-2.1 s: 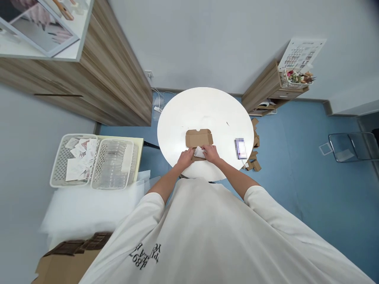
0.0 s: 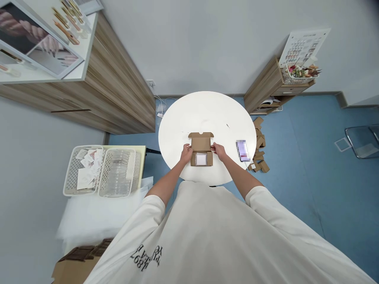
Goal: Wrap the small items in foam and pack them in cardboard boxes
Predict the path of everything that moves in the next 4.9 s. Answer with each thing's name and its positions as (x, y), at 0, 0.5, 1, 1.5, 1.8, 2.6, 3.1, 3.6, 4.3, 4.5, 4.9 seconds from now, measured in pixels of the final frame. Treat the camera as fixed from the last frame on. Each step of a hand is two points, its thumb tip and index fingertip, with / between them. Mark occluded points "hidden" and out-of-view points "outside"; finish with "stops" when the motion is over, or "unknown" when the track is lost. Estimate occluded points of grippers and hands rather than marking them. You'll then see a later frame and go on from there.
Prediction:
brown cardboard mailer box: (201, 150) (202, 151) (202, 154) (202, 158) (202, 157) (202, 150) (203, 149) (203, 148) (202, 150) (202, 149) (200, 153)
left hand: (193, 149)/(190, 145) (186, 142)/(192, 146) (194, 154)/(193, 152) (193, 165)/(196, 158) (196, 170)/(196, 156) (193, 153)/(193, 146) (194, 151)/(195, 145) (193, 151)/(195, 145) (193, 159)/(194, 145) (193, 156)/(192, 143) (192, 158)/(192, 150)
right hand: (214, 143)/(212, 147) (219, 140)/(212, 144) (212, 149)/(210, 150) (212, 163)/(210, 157) (210, 166)/(209, 157) (212, 151)/(211, 144) (212, 150)/(211, 143) (214, 150)/(212, 144) (209, 158)/(212, 145) (208, 155)/(213, 143) (210, 156)/(210, 150)

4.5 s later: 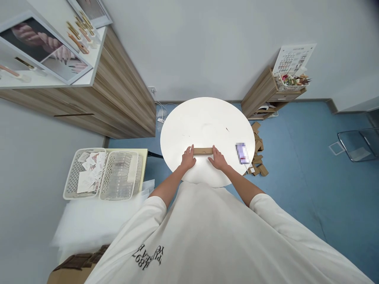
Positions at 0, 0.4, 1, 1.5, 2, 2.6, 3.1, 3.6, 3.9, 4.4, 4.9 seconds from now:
brown cardboard mailer box: (203, 151) (201, 155) (200, 159) (201, 158) (225, 152) (283, 151) hidden hidden hidden hidden hidden
left hand: (195, 158)/(193, 145) (193, 160)/(193, 152) (192, 165)/(189, 156) (194, 163)/(193, 153) (218, 160)/(216, 149) (273, 159)/(271, 147) (266, 161)/(263, 149) (253, 161)/(248, 149) (242, 161)/(239, 150) (207, 165)/(202, 156) (157, 179)/(154, 171)
right hand: (209, 157)/(213, 146) (211, 157)/(211, 152) (209, 163)/(210, 158) (207, 164)/(211, 156) (231, 159)/(236, 151) (288, 159)/(294, 154) (278, 164)/(276, 159) (265, 161)/(262, 156) (255, 159)/(251, 154) (221, 159)/(218, 154) (168, 170)/(166, 166)

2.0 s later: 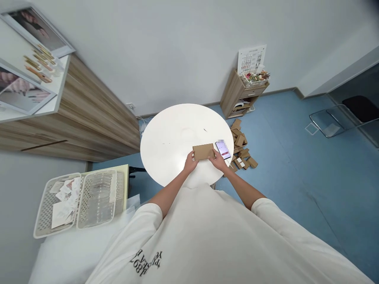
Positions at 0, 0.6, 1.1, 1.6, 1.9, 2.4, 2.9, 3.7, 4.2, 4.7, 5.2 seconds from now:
brown cardboard mailer box: (203, 151) (254, 139) hidden hidden hidden hidden hidden hidden hidden hidden hidden
small clear plastic case: hidden hidden hidden hidden hidden hidden hidden hidden (104, 208) (106, 191) (166, 168)
left hand: (198, 160)/(195, 151) (246, 149)/(243, 138) (242, 152)/(237, 141) (230, 154)/(224, 144) (220, 157)/(215, 147) (187, 168)/(181, 160) (137, 193)/(134, 185) (105, 221)/(102, 209) (105, 219)/(101, 208) (104, 202)/(96, 191) (163, 176)/(162, 167)
right hand: (209, 157)/(213, 148) (259, 146)/(264, 140) (254, 153)/(252, 149) (242, 153)/(240, 149) (232, 153)/(229, 149) (200, 159)/(197, 155) (149, 181)/(147, 178) (109, 206)/(109, 205) (108, 206)/(110, 204) (108, 187)/(111, 184) (170, 163)/(169, 163)

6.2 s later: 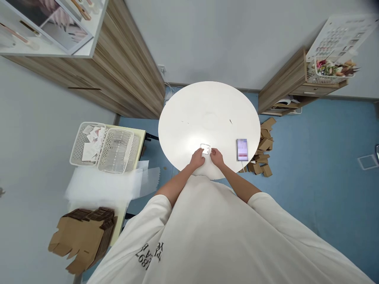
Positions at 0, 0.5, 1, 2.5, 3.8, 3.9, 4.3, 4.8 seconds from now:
small clear plastic case: (205, 149) (200, 148) (195, 147) (187, 140) stops
white foam sheet: hidden hidden hidden hidden (99, 191) (99, 191) (108, 189) (107, 192)
left hand: (203, 159)/(205, 150) (200, 155)/(198, 144) (189, 157)/(192, 150) (181, 159)/(182, 149) (131, 203)/(132, 194) stops
right hand: (211, 155)/(211, 149) (205, 150)/(204, 146) (199, 157)/(198, 152) (194, 154)/(191, 147) (143, 192)/(144, 185) (145, 191)/(146, 185) (151, 187)/(153, 186) unknown

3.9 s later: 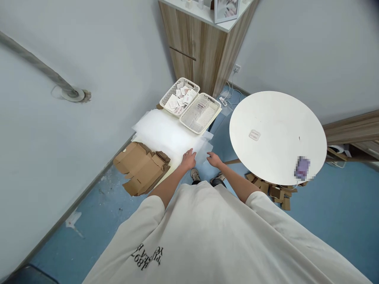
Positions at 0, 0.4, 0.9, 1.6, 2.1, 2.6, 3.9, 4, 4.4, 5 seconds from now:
white foam sheet: (175, 136) (177, 139) (182, 141) (191, 143) (203, 147) (228, 143) (246, 143) (246, 143) (255, 134) (268, 129)
left hand: (194, 160)/(196, 154) (192, 160)/(195, 153) (192, 159)/(194, 152) (194, 156)/(195, 148) (205, 154)/(206, 146) (227, 147)/(227, 140) (246, 146)/(247, 142) (246, 145)/(248, 141) (258, 137)/(263, 129) (255, 142)/(258, 137)

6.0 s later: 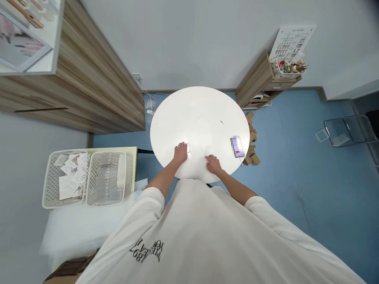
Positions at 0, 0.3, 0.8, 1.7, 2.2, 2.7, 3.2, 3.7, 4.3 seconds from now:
small clear plastic case: (185, 148) (185, 148) (203, 152) (203, 153) (203, 153) (203, 153) (208, 152) (203, 159) (202, 154)
left hand: (185, 154)/(188, 145) (183, 154)/(186, 147) (203, 158)/(204, 151) (203, 165)/(201, 157) (198, 157)/(198, 158) (202, 163)/(208, 159) (201, 159)/(204, 153) (203, 164)/(203, 158) (200, 155)/(201, 153)
right hand: (208, 163)/(205, 158) (213, 164)/(209, 158) (216, 166)/(210, 159) (215, 163)/(213, 163) (212, 160)/(211, 156) (212, 152)/(212, 154) (215, 152)/(214, 144) (209, 163)/(203, 159) (206, 153)/(202, 152)

